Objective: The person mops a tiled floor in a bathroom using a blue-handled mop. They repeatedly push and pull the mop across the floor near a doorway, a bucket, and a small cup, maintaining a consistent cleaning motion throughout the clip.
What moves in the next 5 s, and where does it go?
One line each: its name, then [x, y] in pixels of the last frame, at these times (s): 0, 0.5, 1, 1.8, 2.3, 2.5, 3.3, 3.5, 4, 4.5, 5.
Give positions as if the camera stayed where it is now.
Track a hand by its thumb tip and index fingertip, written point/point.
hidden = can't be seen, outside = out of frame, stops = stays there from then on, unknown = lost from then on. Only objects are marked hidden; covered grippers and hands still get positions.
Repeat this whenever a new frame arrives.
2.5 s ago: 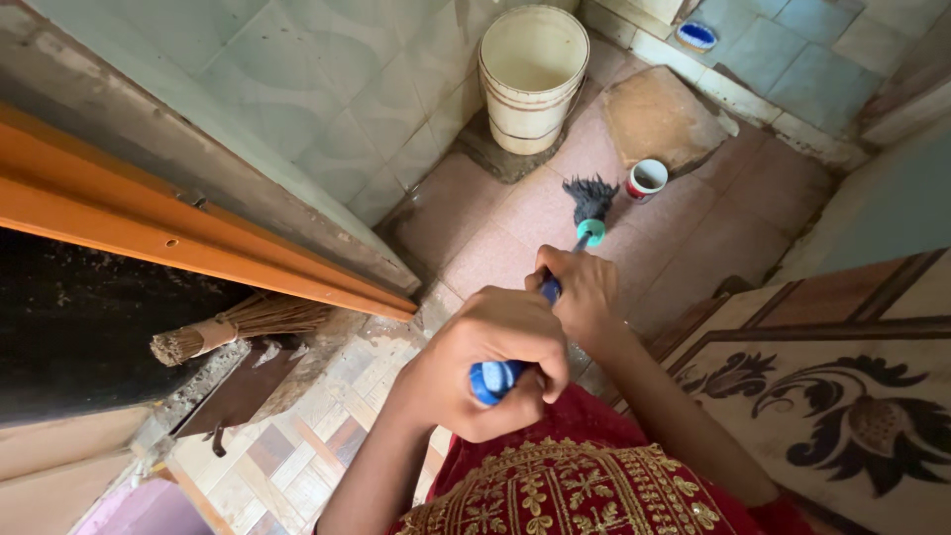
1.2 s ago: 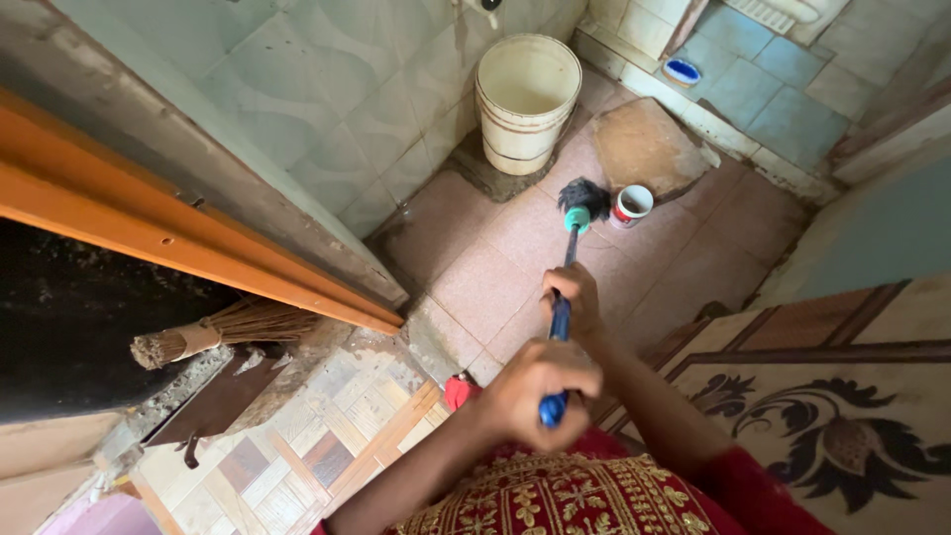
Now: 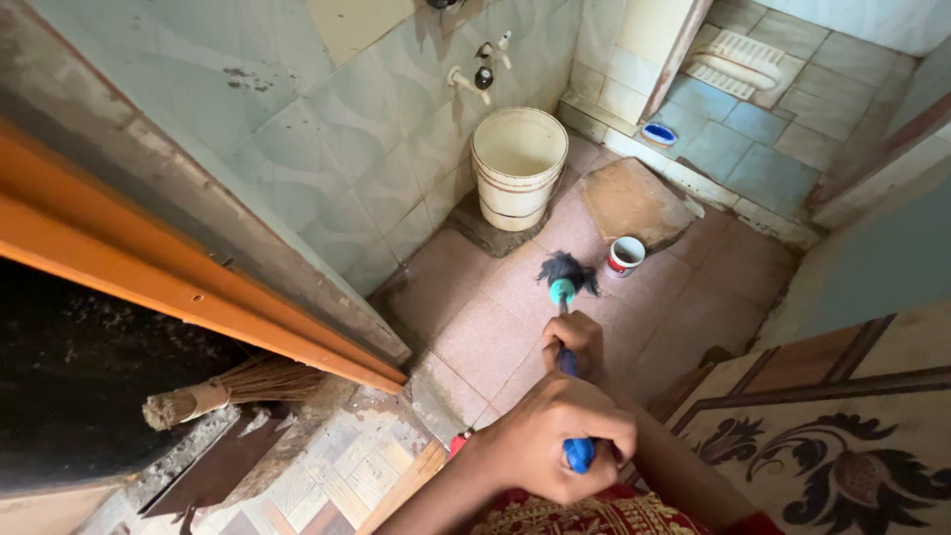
blue-handled mop: [563, 309] [562, 290] [512, 404] [561, 300] [551, 327] [558, 323] [554, 293] [560, 306] [565, 334] [569, 347] [566, 300]
left hand: [605, 460]/[605, 460] [560, 426]/[598, 418] [523, 531]/[573, 525] [555, 421]/[589, 401] [545, 451]/[590, 439] [553, 468]/[585, 454] [544, 402]/[561, 396] [548, 411]/[565, 403] [519, 419]/[572, 415] [556, 465]/outside [529, 377]/[548, 395]
right hand: [547, 339]/[553, 342] [538, 338]/[541, 331] [492, 372]/[516, 309] [537, 337]/[542, 336] [488, 374]/[495, 367] [487, 397]/[493, 390] [527, 333]/[531, 333] [535, 340]/[535, 339] [491, 380]/[490, 351] [490, 387]/[491, 369] [519, 334]/[528, 334]

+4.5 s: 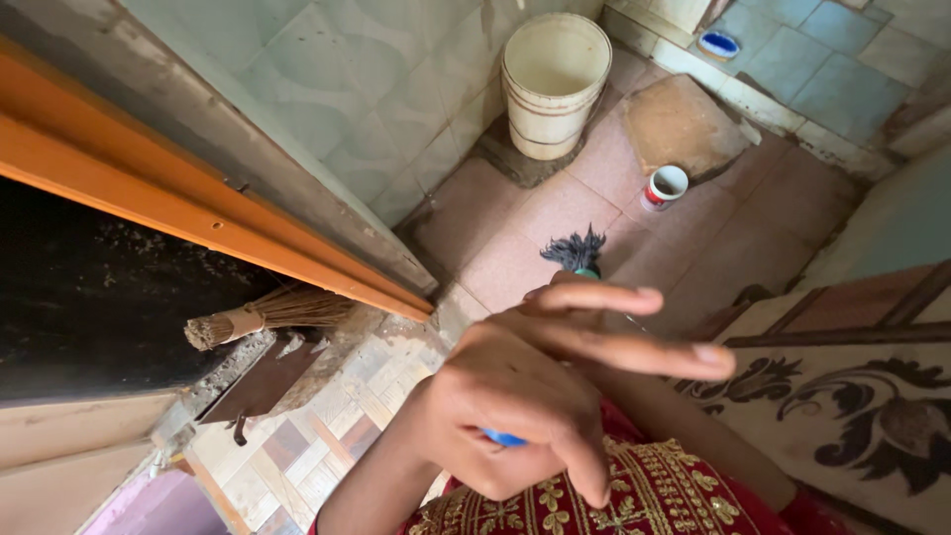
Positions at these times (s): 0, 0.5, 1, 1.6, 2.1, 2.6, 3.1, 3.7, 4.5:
blue-handled mop: [584, 273] [587, 232] [580, 252] [555, 301] [611, 232] [584, 269] [583, 230] [562, 275] [567, 256]
left hand: [559, 391]/[566, 477] [543, 309]/[562, 328] [509, 330]/[533, 367] [547, 364]/[530, 407] [556, 299]/[568, 326] [561, 379]/[571, 425] [530, 297]/[541, 320] [536, 390]/[565, 439] [589, 256]/[602, 262]
right hand: [500, 317]/[502, 300] [537, 269]/[546, 269] [501, 296]/[523, 287] [509, 303]/[520, 296] [541, 278]/[558, 267] [512, 310]/[529, 312] [522, 278]/[539, 267] [505, 328]/[525, 330] [558, 230]/[563, 231]

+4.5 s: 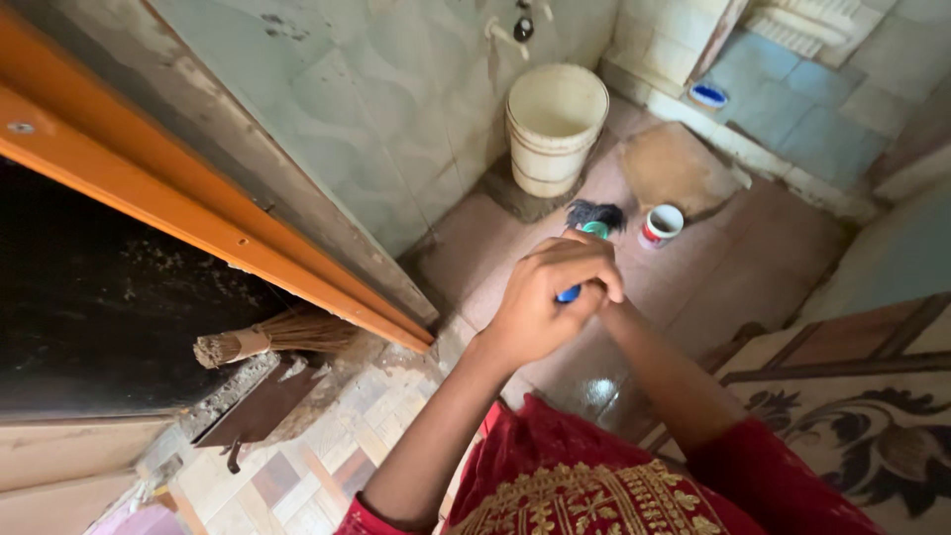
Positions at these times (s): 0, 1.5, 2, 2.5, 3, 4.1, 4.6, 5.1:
blue-handled mop: [571, 291] [502, 287] [474, 284] [481, 358] [558, 338] [541, 311] [456, 294] [490, 311]
left hand: [593, 291]/[606, 298] [539, 462]/[518, 472] [589, 383]/[587, 391] [444, 413]/[478, 435] [313, 312]/[365, 337] [390, 451]/[432, 469] [507, 445]/[513, 456] [230, 360]/[287, 347]
right hand: [561, 266]/[566, 267] [471, 335]/[486, 335] [460, 325]/[472, 326] [447, 408]/[451, 391] [466, 347]/[479, 350] [455, 350]/[472, 355] [411, 358]/[424, 354] [412, 366]/[427, 364]

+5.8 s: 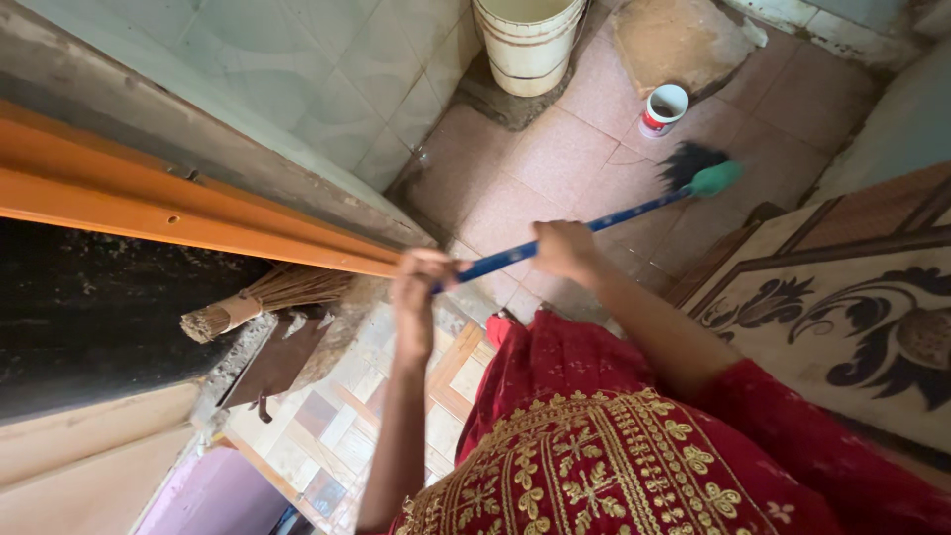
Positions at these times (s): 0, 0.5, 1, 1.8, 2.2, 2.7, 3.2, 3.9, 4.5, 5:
blue-handled mop: [597, 224] [646, 221] [536, 269] [661, 205] [602, 240] [612, 218] [682, 191] [576, 244] [707, 190] [568, 279]
left hand: [419, 268]/[447, 267] [494, 285]/[521, 260] [252, 300]/[338, 280] [486, 245]/[480, 211] [491, 279]/[502, 252] [518, 248]/[525, 213] [479, 282]/[469, 221] [397, 277]/[434, 227] [492, 280]/[486, 234] [473, 313]/[477, 259]
right hand: [540, 255]/[541, 244] [590, 262]/[584, 256] [455, 303]/[459, 303] [602, 227]/[605, 215] [528, 278]/[539, 278] [544, 249]/[552, 249] [618, 220]/[615, 215] [496, 268]/[503, 267] [638, 217]/[644, 213] [494, 320]/[510, 320]

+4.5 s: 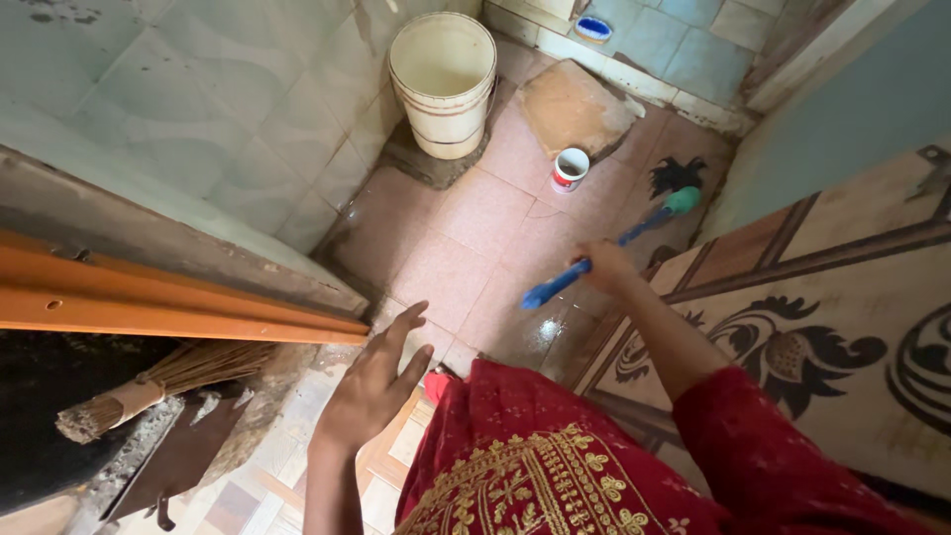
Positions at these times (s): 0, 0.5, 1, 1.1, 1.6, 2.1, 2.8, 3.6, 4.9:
blue-handled mop: [624, 239] [507, 333] [590, 259] [607, 242] [529, 335] [544, 269] [521, 301] [408, 383] [462, 267]
left hand: [429, 346]/[420, 301] [409, 385]/[411, 330] [516, 377]/[518, 328] [491, 371]/[493, 324] [469, 393]/[474, 344] [416, 436]/[412, 359] [399, 424]/[403, 375] outside [442, 387]/[484, 392]
right hand: [567, 267]/[572, 263] [438, 381]/[455, 379] [538, 302]/[542, 285] [568, 275]/[567, 263] [477, 394]/[489, 386] [493, 298]/[491, 296] [452, 347]/[479, 342] [335, 449]/[364, 433] [435, 316]/[455, 312]

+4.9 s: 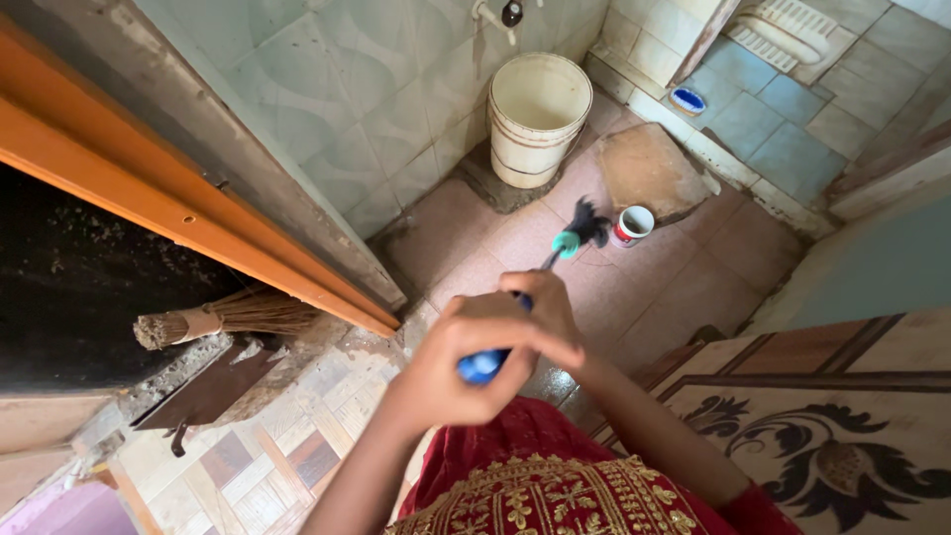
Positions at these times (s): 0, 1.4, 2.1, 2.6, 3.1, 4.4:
blue-handled mop: [547, 266] [424, 310] [437, 341] [560, 332] [511, 322] [434, 314]
left hand: [523, 358]/[568, 370] [261, 255]/[318, 275] [151, 328]/[182, 315] [464, 333]/[475, 327] [437, 348]/[466, 324] [300, 201]/[330, 220]
right hand: [492, 309]/[511, 311] [418, 318]/[424, 311] [448, 349]/[455, 339] [567, 332]/[570, 314] [514, 310]/[523, 311] [450, 325]/[459, 324]

